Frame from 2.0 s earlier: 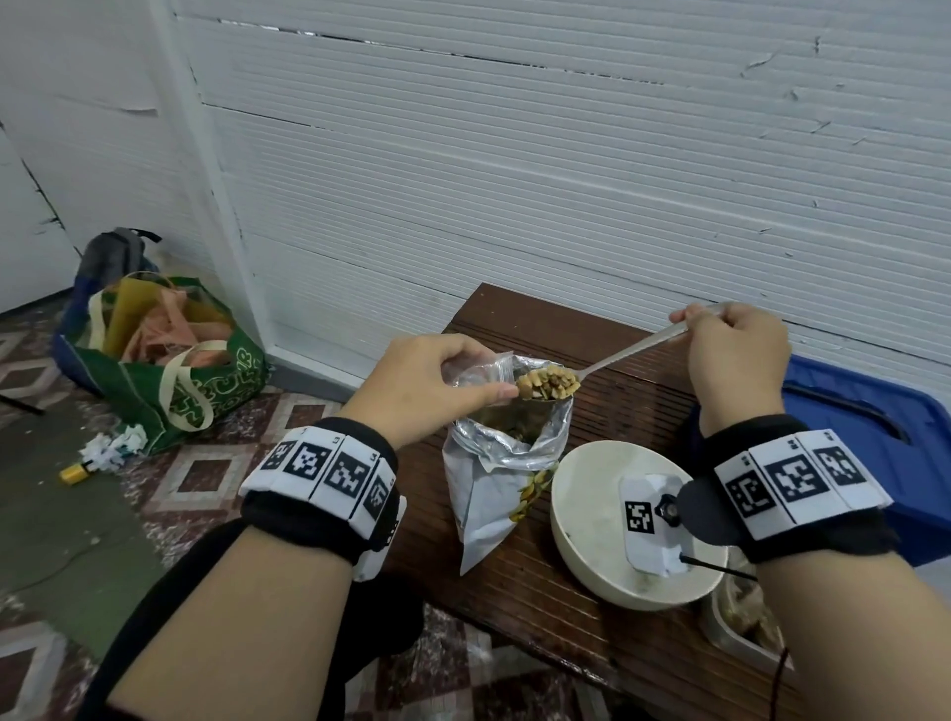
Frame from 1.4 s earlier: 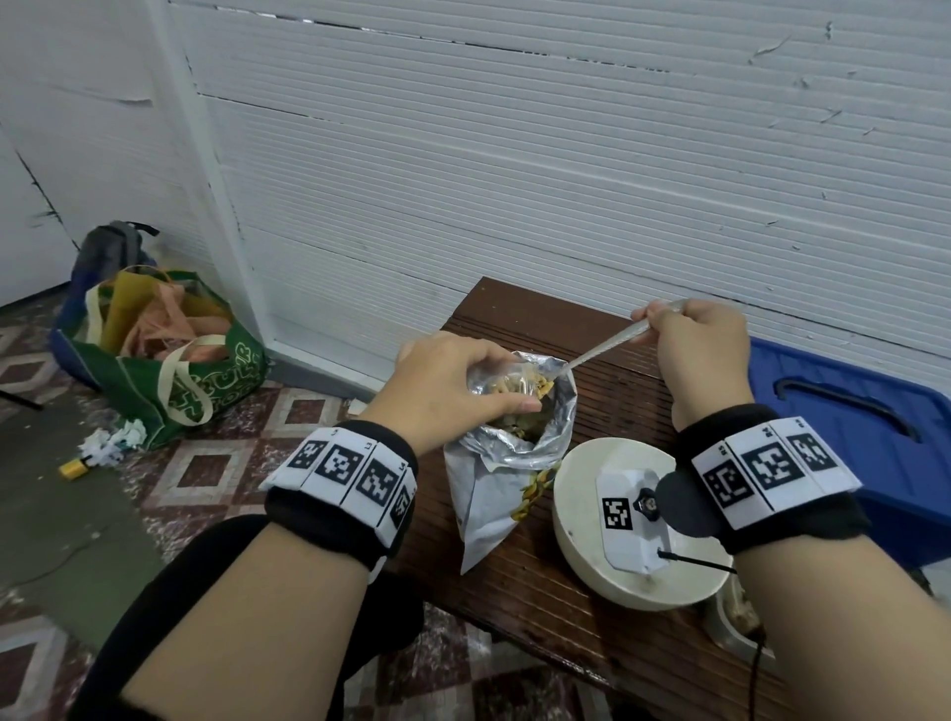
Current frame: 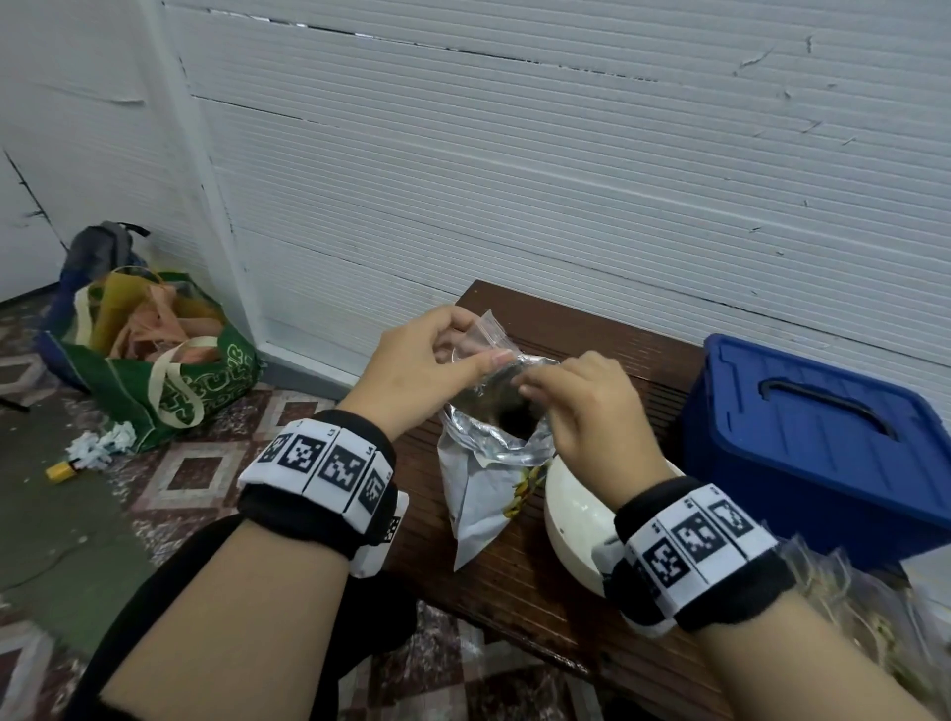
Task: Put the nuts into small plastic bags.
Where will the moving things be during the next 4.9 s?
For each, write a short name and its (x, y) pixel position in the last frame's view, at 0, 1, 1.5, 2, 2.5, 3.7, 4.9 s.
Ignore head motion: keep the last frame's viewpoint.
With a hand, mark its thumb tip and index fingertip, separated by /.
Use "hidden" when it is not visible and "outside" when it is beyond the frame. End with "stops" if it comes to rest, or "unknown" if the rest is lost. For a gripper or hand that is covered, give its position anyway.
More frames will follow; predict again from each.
metal spoon: hidden (581, 390) (604, 343) (581, 293) (554, 389) (555, 416) (604, 338)
small clear plastic bag: (478, 340) (461, 349) (481, 370) (476, 337) (467, 349) (477, 358) (495, 368)
left hand: (514, 363)/(489, 339) (504, 376)/(482, 341) (521, 404)/(508, 356) (512, 358)/(491, 338) (508, 377)/(490, 349) (515, 382)/(499, 359) (531, 403)/(516, 356)
right hand: (532, 387)/(518, 395) (661, 336)/(634, 350) (692, 287)/(660, 309) (658, 244)/(631, 249) (582, 340)/(565, 351) (612, 364)/(584, 385) (687, 284)/(653, 317)

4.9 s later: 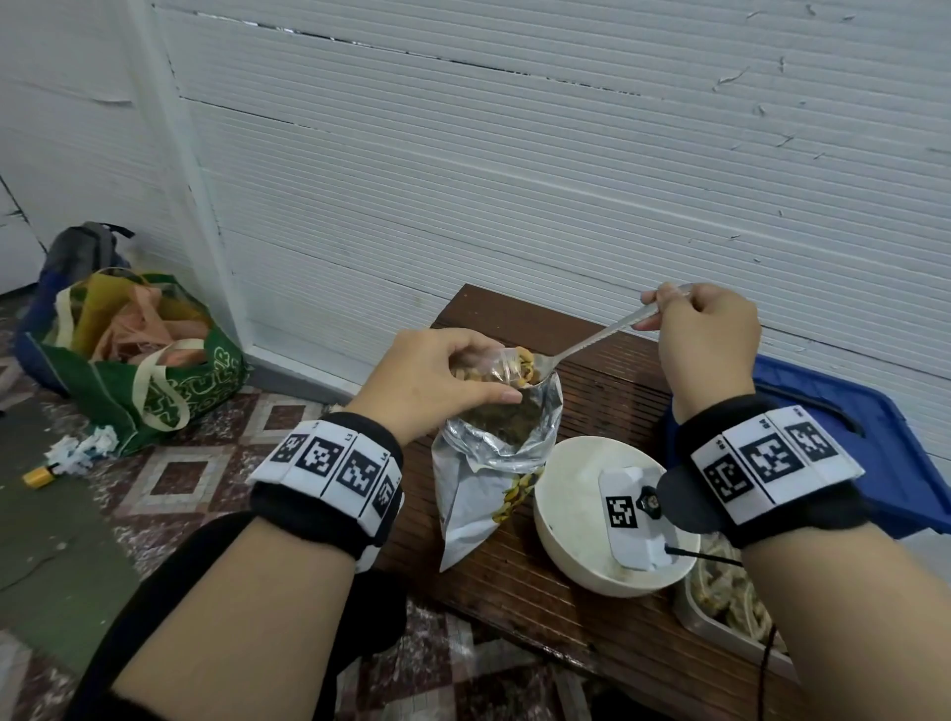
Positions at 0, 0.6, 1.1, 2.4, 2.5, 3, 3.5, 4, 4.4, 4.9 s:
metal spoon: (591, 339) (561, 314) (614, 300) hidden hidden (562, 371) stops
small clear plastic bag: (487, 367) (487, 358) (453, 324) (653, 421) (686, 439) (883, 579) (894, 612) (868, 601) (868, 601) hidden
left hand: (522, 401)/(507, 355) (530, 386)/(509, 342) (494, 327)/(472, 312) (666, 392)/(640, 366) (693, 409)/(675, 386) (829, 544)/(807, 506) (708, 533)/(698, 522) (641, 552)/(615, 483) (644, 548)/(624, 516) (677, 463)/(658, 467)
right hand: (669, 287)/(637, 318) (626, 264)/(601, 274) (715, 249)/(681, 255) (694, 397)/(675, 410) (733, 405)/(702, 421) (881, 505)/(878, 538) (898, 541)/(884, 554) (888, 516)/(874, 520) (843, 485)/(836, 484) (727, 492)/(714, 497)

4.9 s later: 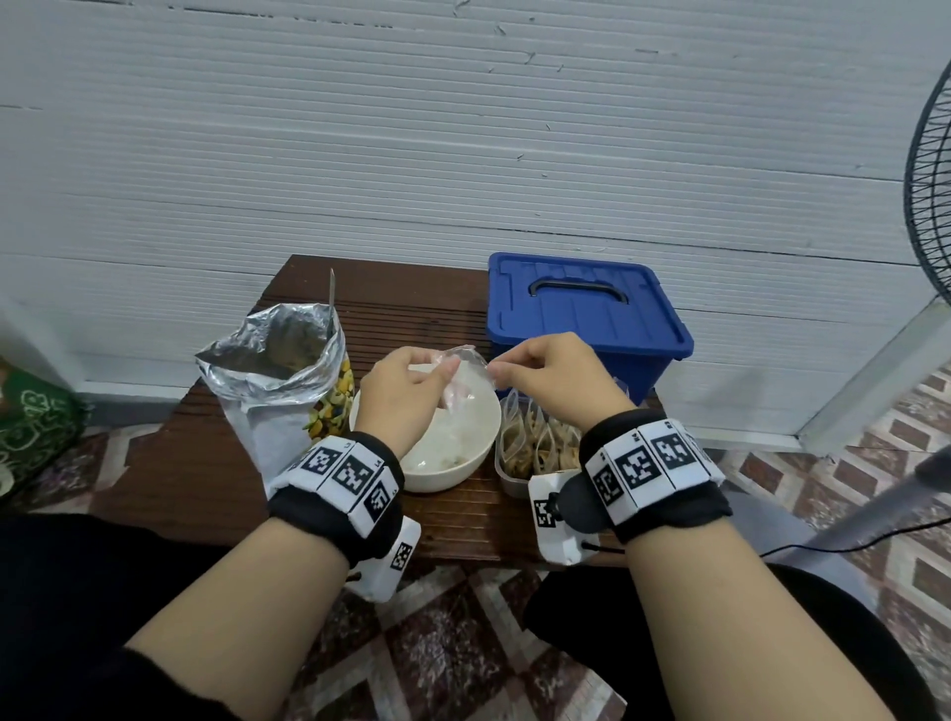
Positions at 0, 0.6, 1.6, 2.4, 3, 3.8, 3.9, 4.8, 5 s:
small clear plastic bag: (465, 381) (459, 375) (463, 361) (472, 366) (456, 356) (215, 265) (210, 279) (232, 319) (231, 320)
left hand: (455, 356)/(443, 364) (456, 345)/(446, 340) (496, 384)/(477, 345) (498, 392)/(483, 350) (487, 386)/(467, 339) (268, 283)/(230, 238) (261, 297)/(227, 260) (279, 339)/(250, 303) (279, 338)/(250, 301)
right hand: (488, 366)/(487, 374) (469, 380)/(473, 393) (499, 350)/(495, 369) (499, 342)/(499, 365) (505, 324)/(500, 333) (405, 340)/(394, 346) (381, 330)/(373, 330) (297, 317)/(301, 331) (305, 323)/(305, 337)

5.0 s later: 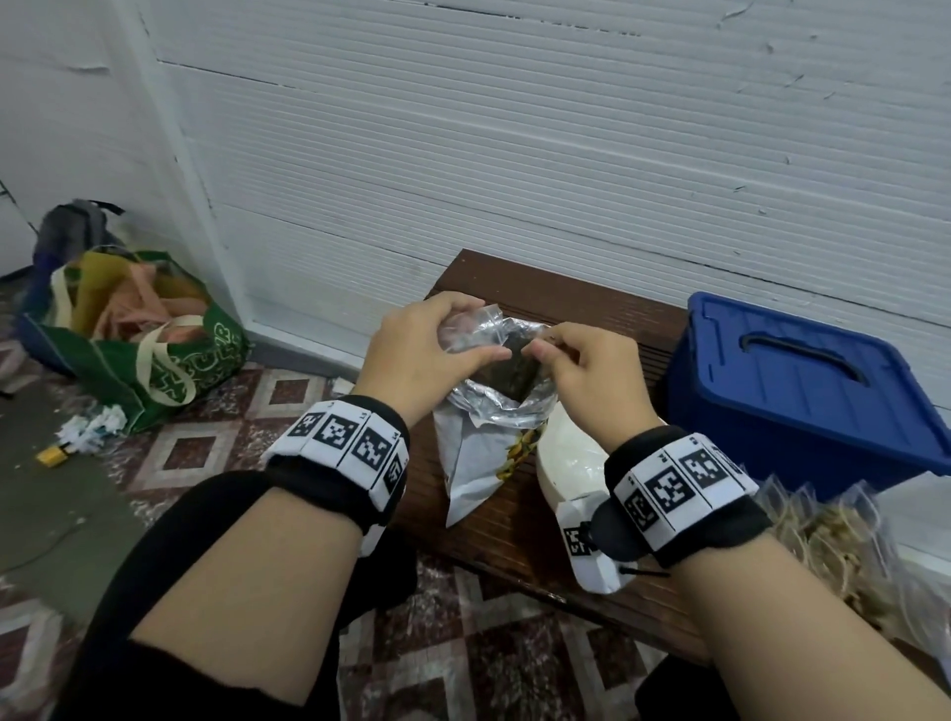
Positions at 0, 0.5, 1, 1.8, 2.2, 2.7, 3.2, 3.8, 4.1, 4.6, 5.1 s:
metal spoon: hidden (548, 353) (595, 307) (589, 238) (543, 346) (553, 349) (561, 353) (602, 303) (578, 303) (575, 267) (552, 338)
small clear plastic bag: (471, 329) (459, 322) (464, 333) (454, 293) (469, 309) (470, 315) (466, 312) (481, 333) (486, 332) (478, 307) (464, 301)
left hand: (515, 357)/(487, 312) (504, 353)/(481, 301) (498, 372)/(485, 314) (493, 310)/(475, 296) (497, 331)/(492, 305) (506, 335)/(498, 307) (501, 332)/(490, 298) (509, 369)/(494, 314) (522, 368)/(506, 310) (512, 323)/(490, 298) (496, 309)/(483, 307)
right hand: (534, 344)/(528, 358) (619, 305)/(598, 335) (685, 254)/(663, 280) (689, 179)/(663, 182) (555, 299)/(542, 307) (556, 329)/(541, 349) (631, 303)/(604, 330) (690, 245)/(659, 273) (654, 247)/(625, 282) (663, 212)/(636, 220) (596, 277)/(575, 285)

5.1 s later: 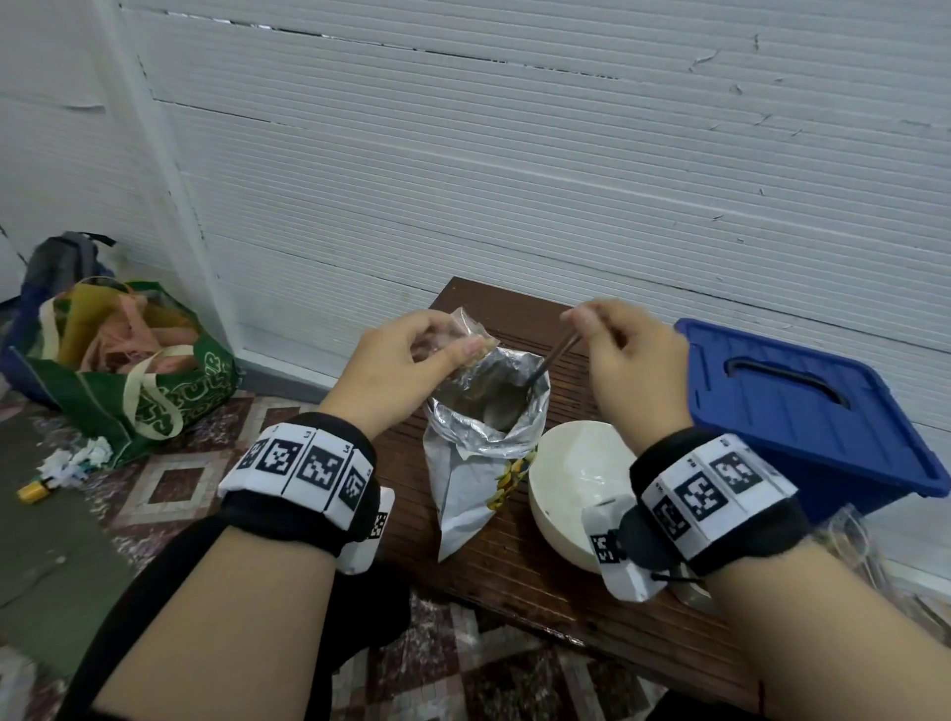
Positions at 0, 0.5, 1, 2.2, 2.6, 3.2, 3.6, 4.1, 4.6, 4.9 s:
metal spoon: (541, 369) (549, 373) (557, 377) (552, 286) (565, 340) (561, 354) (559, 362) (556, 373) stops
small clear plastic bag: (453, 336) (452, 341) (445, 341) (459, 335) (437, 331) (482, 343) (624, 387) (792, 500) (853, 524) (872, 573)
left hand: (485, 344)/(472, 341) (486, 351)/(474, 346) (478, 361)/(464, 329) (494, 349)/(472, 330) (463, 311)/(456, 297) (502, 314)/(495, 283) (646, 369)/(632, 329) (802, 488)/(787, 461) (860, 501)/(834, 478) (882, 549)/(855, 521)
right hand: (581, 310)/(561, 318) (544, 361)/(526, 380) (632, 324)/(604, 348) (636, 222)/(608, 231) (650, 275)/(621, 286) (553, 352)/(549, 365) (694, 381)/(675, 391) (932, 452)/(894, 452) outside outside

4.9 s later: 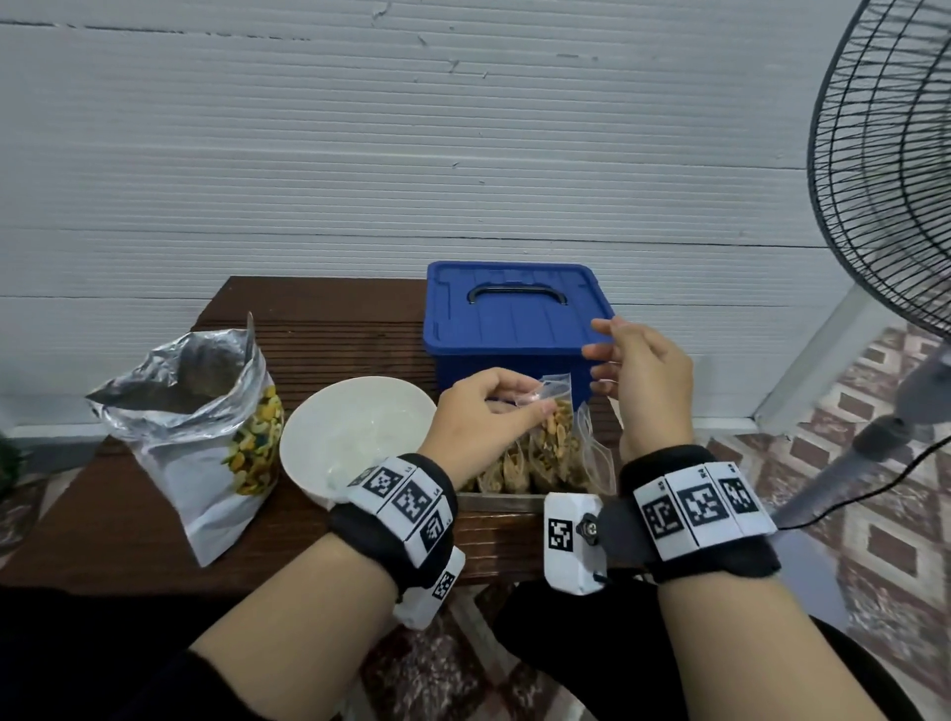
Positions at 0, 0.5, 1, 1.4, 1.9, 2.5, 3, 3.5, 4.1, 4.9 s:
small clear plastic bag: hidden hidden hidden hidden hidden hidden (426, 419) (435, 378) (446, 379) (399, 364)
left hand: (551, 403)/(539, 388) (562, 447)/(547, 409) (428, 379)/(428, 375) (417, 467)/(403, 419) (415, 456)/(401, 415) (388, 445)/(401, 436) (402, 371)/(411, 357) (418, 329)/(414, 318) (438, 399)/(444, 326) (431, 393)/(420, 345)
right hand: (615, 324)/(591, 326) (599, 330)/(576, 335) (564, 342)/(547, 347) (530, 333)/(515, 334) (508, 333)/(491, 338) (497, 333)/(482, 342) (458, 348)/(453, 360) (456, 368)/(444, 375) (452, 371)/(442, 387) (436, 328)/(428, 356)

